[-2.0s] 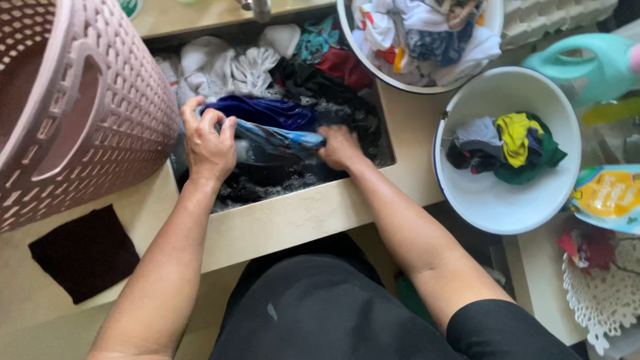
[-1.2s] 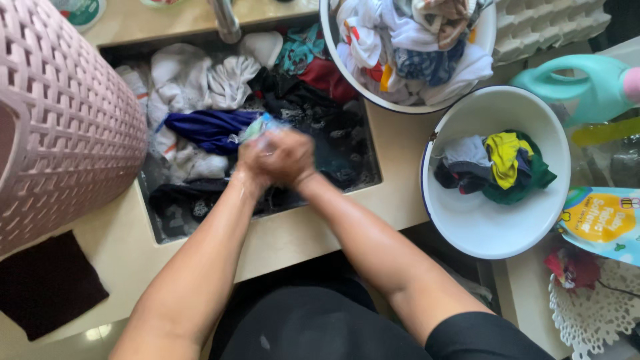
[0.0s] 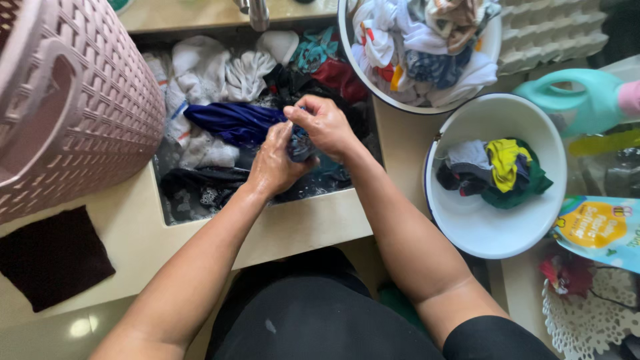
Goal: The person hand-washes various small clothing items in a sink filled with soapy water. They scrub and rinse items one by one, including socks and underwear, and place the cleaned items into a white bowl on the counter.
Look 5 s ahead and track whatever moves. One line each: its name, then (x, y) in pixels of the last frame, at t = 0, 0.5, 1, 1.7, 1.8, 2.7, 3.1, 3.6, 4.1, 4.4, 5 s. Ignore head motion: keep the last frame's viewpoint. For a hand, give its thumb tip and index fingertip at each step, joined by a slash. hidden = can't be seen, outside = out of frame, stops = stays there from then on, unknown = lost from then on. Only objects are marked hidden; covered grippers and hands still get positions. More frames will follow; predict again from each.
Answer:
light blue patterned underwear: (300, 143) (320, 109) (322, 119) (302, 146) (301, 151) (493, 153) stops
black underwear with white trim: (205, 185) (205, 185) (205, 185) (205, 185) (205, 185) (285, 178) (288, 162) (312, 148) (297, 144) (286, 150) (294, 137)
left hand: (309, 162)/(294, 123) (324, 129)/(326, 103) (316, 160)/(329, 139) (294, 160)/(292, 154) (298, 171)/(295, 162) (303, 162)/(305, 144) (290, 159)/(296, 138) (322, 182)/(298, 146) (265, 163)/(257, 142) (267, 177)/(278, 155) (311, 171)/(281, 125)
right hand: (288, 112)/(295, 120) (338, 105)/(320, 97) (330, 123)/(312, 118) (305, 158)/(307, 154) (303, 160)/(308, 157) (322, 187)/(343, 123) (302, 175)/(309, 113) (311, 124)/(322, 116) (341, 138)/(344, 124) (311, 158)/(305, 154) (296, 118)/(306, 106)

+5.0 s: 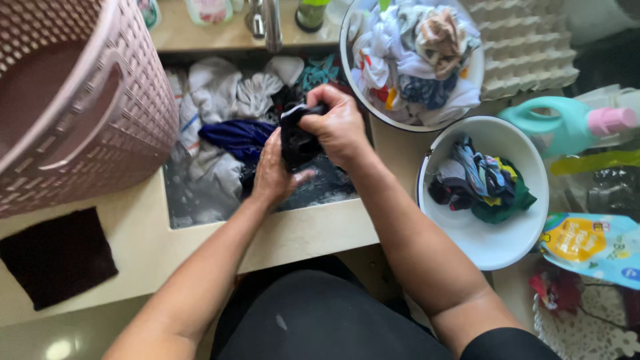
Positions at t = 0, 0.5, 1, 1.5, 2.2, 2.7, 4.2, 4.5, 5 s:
black underwear with white trim: (298, 138) (314, 136) (356, 98) (313, 117) (304, 137) (313, 126) (491, 166) (512, 176) (495, 185)
royal blue underwear: (238, 137) (238, 137) (238, 137) (238, 137) (238, 137) (238, 137) (266, 135) (284, 137) (299, 144)
left hand: (311, 173)/(286, 128) (286, 141)/(283, 110) (366, 120)/(372, 84) (280, 110)/(281, 93) (284, 135)/(285, 117) (330, 144)/(301, 107) (247, 150)/(249, 132) (281, 134)/(273, 132) (308, 160)/(311, 122)
right hand: (301, 121)/(310, 110) (343, 130)/(349, 120) (304, 152)/(329, 116) (309, 128)/(318, 105) (330, 108)/(298, 122) (329, 108)/(334, 104) (539, 156)/(535, 153) (493, 160)/(511, 145) (305, 153)/(312, 145)

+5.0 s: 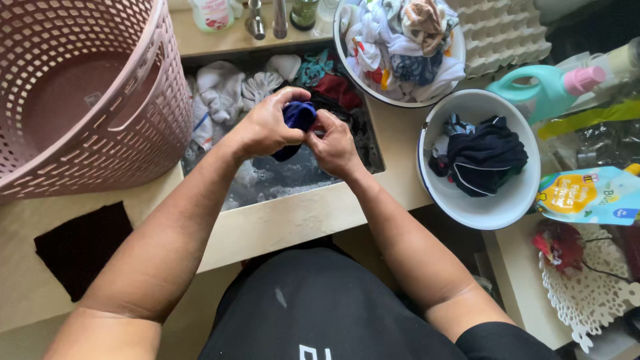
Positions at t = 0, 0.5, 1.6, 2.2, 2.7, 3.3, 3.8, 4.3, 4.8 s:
royal blue underwear: (297, 120) (312, 110) (295, 152) (273, 120) (285, 148) (261, 128) (280, 148) (298, 157) (278, 130)
left hand: (306, 133)/(306, 100) (302, 114)/(308, 97) (288, 143)/(284, 120) (268, 116)/(280, 120) (276, 125)/(289, 131) (263, 122)/(281, 127) (274, 135)/(284, 144) (284, 157)/(282, 146) (276, 125)/(290, 134)
right hand: (303, 132)/(308, 124) (319, 115)/(323, 98) (299, 136)/(304, 114) (268, 116)/(276, 113) (294, 119)/(293, 125) (248, 135)/(256, 129) (280, 128)/(291, 129) (304, 134)/(317, 130) (274, 116)/(281, 119)

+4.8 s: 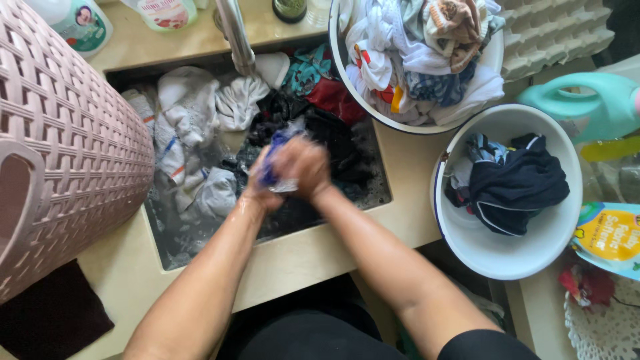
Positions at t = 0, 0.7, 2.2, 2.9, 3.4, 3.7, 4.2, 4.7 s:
royal blue underwear: (273, 162) (284, 174) (309, 151) (326, 141) (309, 143) (291, 146) (289, 137) (448, 149)
gray underwear with dark pattern: (212, 193) (212, 193) (212, 193) (212, 193) (212, 193) (212, 193) (212, 193) (229, 189)
left hand: (271, 149)/(287, 162) (270, 184)/(272, 166) (289, 198)/(272, 157) (351, 195)/(345, 163) (258, 163)/(300, 167) (282, 140)/(285, 141) (299, 157)/(292, 161) (239, 208)/(218, 170)
right hand: (267, 156)/(276, 155) (284, 168)/(292, 137) (335, 179)/(350, 169) (318, 219)/(326, 158) (330, 182)/(329, 126) (310, 158)/(296, 142) (306, 149)/(295, 164) (492, 179)/(476, 151)

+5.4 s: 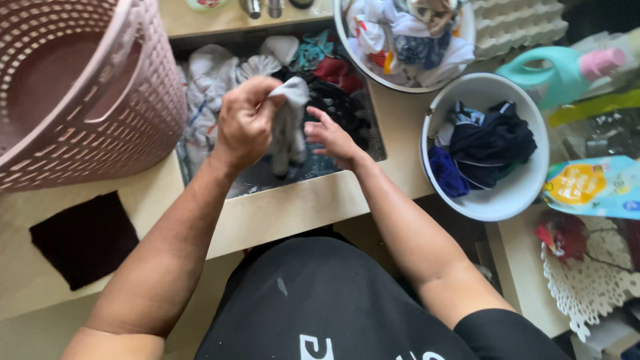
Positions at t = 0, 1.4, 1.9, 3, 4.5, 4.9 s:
gray underwear with dark pattern: (288, 122) (328, 81) (329, 81) (259, 86) (272, 106) (285, 83)
left hand: (278, 94)/(283, 95) (285, 117)/(285, 113) (255, 134)/(255, 129) (242, 120)/(263, 122) (273, 121)/(270, 115) (286, 117)/(290, 120)
right hand: (309, 128)/(310, 112) (332, 44)/(343, 15) (372, 42)/(371, 53) (239, 113)/(247, 114) (276, 102)/(282, 112) (281, 89)/(287, 98)

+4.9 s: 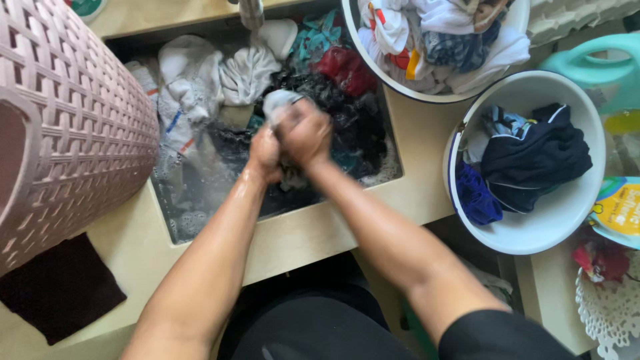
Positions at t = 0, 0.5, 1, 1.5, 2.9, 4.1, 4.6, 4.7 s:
gray underwear with dark pattern: (285, 118) (281, 152) (270, 123) (257, 128) (276, 152) (277, 141) (253, 130) (253, 125)
left hand: (285, 123)/(291, 122) (262, 150)/(249, 131) (266, 128)/(268, 128) (260, 117)/(273, 120) (286, 166)/(276, 160) (280, 147)/(276, 146) (250, 127)/(268, 127) (253, 131)/(268, 132)
right hand: (279, 105)/(287, 112) (308, 127)/(318, 112) (262, 142)/(259, 136) (259, 145)/(270, 148) (282, 163)/(276, 145) (297, 131)/(300, 122) (237, 171)/(245, 166) (254, 149)/(261, 146)

